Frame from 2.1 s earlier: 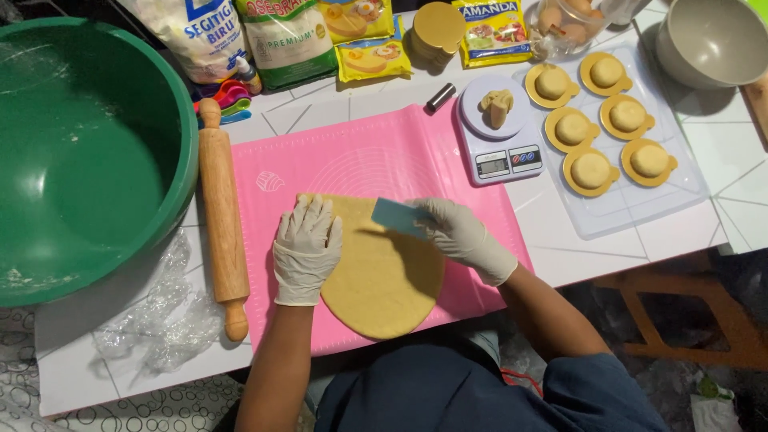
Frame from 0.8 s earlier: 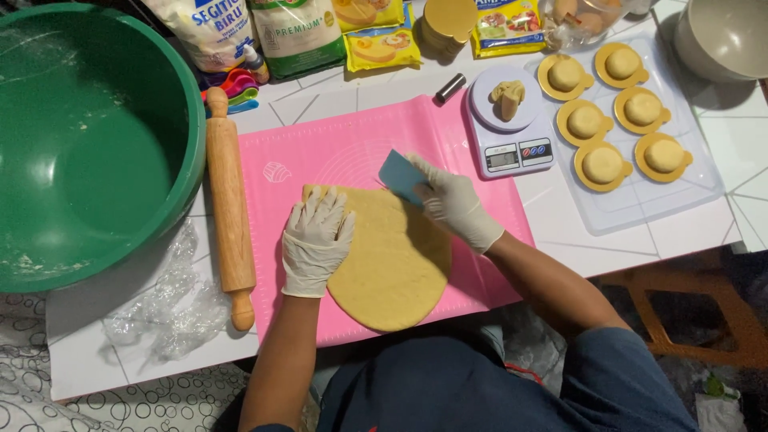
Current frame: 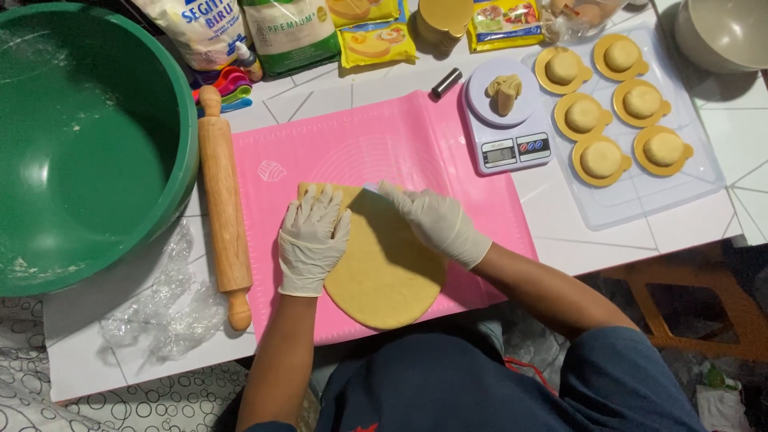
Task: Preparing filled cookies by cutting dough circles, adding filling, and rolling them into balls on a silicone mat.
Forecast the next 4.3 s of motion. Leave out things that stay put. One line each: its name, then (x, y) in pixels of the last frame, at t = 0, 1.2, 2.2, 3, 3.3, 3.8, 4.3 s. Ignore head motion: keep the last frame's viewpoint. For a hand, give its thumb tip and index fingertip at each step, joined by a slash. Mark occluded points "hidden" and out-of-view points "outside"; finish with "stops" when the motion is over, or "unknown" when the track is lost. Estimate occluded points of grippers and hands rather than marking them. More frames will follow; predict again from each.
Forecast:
blue plastic dough scraper: (373, 188) (387, 219) stops
right hand: (412, 205)/(387, 186) (512, 76)/(501, 100) (444, 216)/(417, 189) (442, 222)/(417, 189) (442, 220)/(417, 188) (455, 201)/(429, 175) (509, 76)/(504, 80)

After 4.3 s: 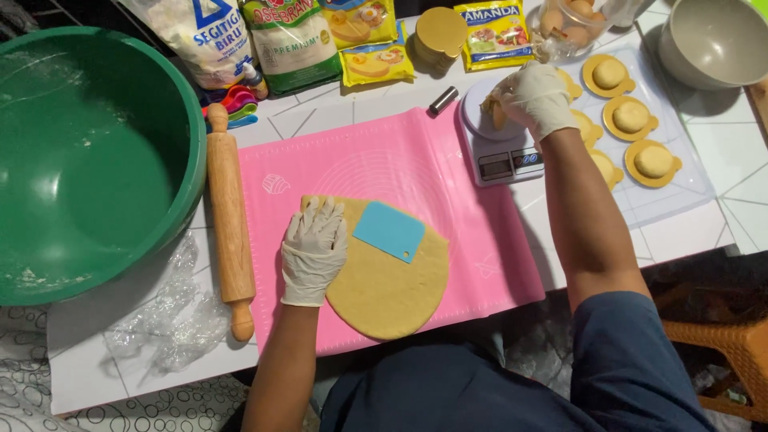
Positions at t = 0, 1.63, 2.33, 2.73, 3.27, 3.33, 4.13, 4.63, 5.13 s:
blue plastic dough scraper: (389, 230) (394, 173) (392, 235) stops
right hand: (505, 94)/(500, 97) (425, 190)/(397, 178) (398, 214)/(396, 205) (419, 175)/(417, 159) (479, 115)/(478, 115) (503, 100)/(499, 97) (420, 232)/(407, 203) stops

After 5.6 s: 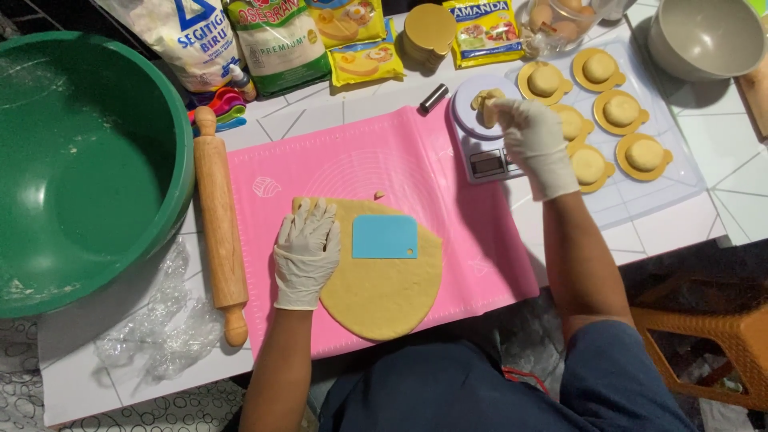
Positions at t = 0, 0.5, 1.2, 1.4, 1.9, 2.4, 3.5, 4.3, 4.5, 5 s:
blue plastic dough scraper: (384, 236) (384, 236) (384, 236) (384, 236) (384, 236) (384, 236) (389, 169) (399, 169) (375, 218) (386, 229)
right hand: (506, 119)/(489, 104) (496, 87)/(491, 77) (506, 99)/(495, 106) (492, 94)/(495, 103) (498, 92)/(493, 93) (387, 187)/(371, 187) (405, 200)/(387, 153) (415, 201)/(401, 151) (403, 247)/(375, 225) (375, 191)/(377, 186)

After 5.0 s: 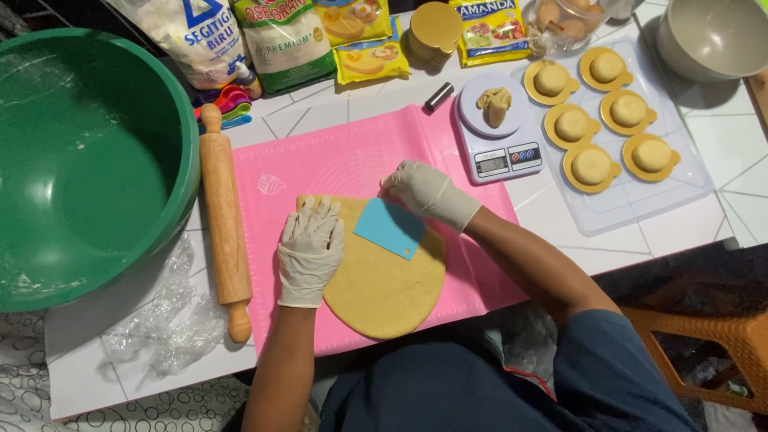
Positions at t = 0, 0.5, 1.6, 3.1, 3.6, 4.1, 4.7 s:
small lump of yellow dough: (494, 106) (494, 106) (494, 106) (494, 107) (531, 93) (461, 182) (444, 165)
right hand: (378, 190)/(379, 186) (506, 100)/(510, 102) (437, 226)/(432, 219) (492, 94)/(495, 95) (535, 87)/(518, 60) (435, 164)/(457, 177) (425, 173)/(407, 149)

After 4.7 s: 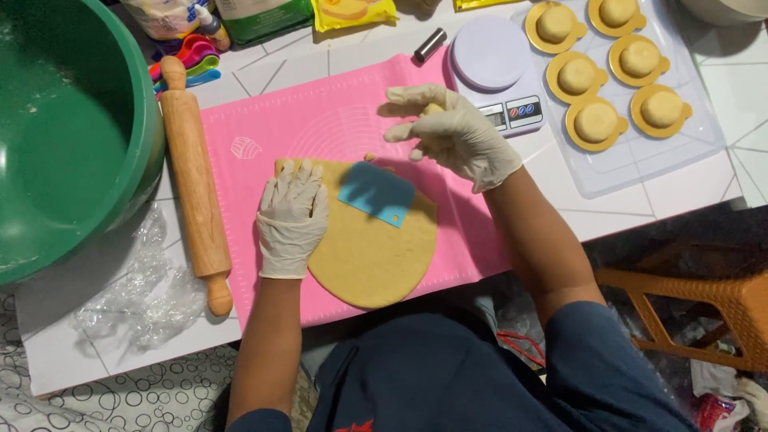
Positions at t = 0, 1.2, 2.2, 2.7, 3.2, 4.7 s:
small lump of yellow dough: (433, 118) (439, 138) (419, 124) (428, 145) (428, 122) (417, 129)
left hand: (322, 191)/(321, 171) (332, 192)/(325, 173) (337, 161)/(333, 143) (343, 165)/(339, 148) (344, 166)/(339, 149) (344, 173)/(336, 153)
right hand: (411, 126)/(391, 99) (420, 127)/(422, 119) (415, 130)/(405, 97) (417, 123)/(412, 125) (429, 112)/(409, 94) (420, 135)/(404, 95)

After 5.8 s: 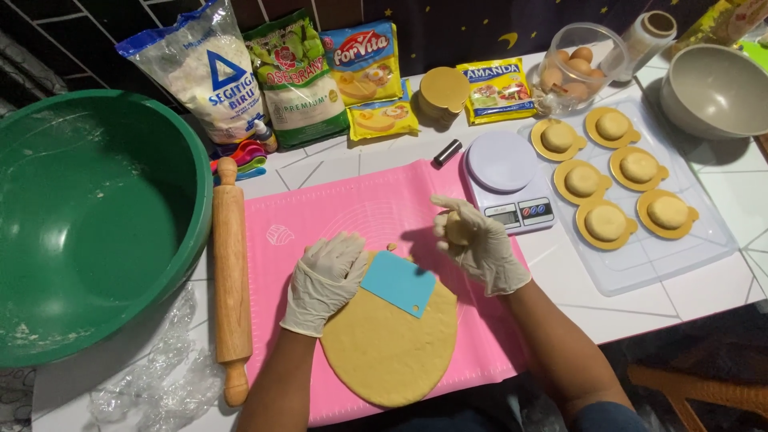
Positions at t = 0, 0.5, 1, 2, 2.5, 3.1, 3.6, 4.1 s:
small lump of yellow dough: (458, 229) (446, 229) (459, 223) (460, 236) (463, 224) (442, 227) (464, 232) (465, 217)
right hand: (457, 209)/(435, 201) (439, 224)/(432, 202) (448, 217)/(439, 203) (446, 217)/(445, 219) (464, 204)/(441, 202) (453, 229)/(428, 201) (463, 203)/(463, 237) (461, 223)/(444, 196)

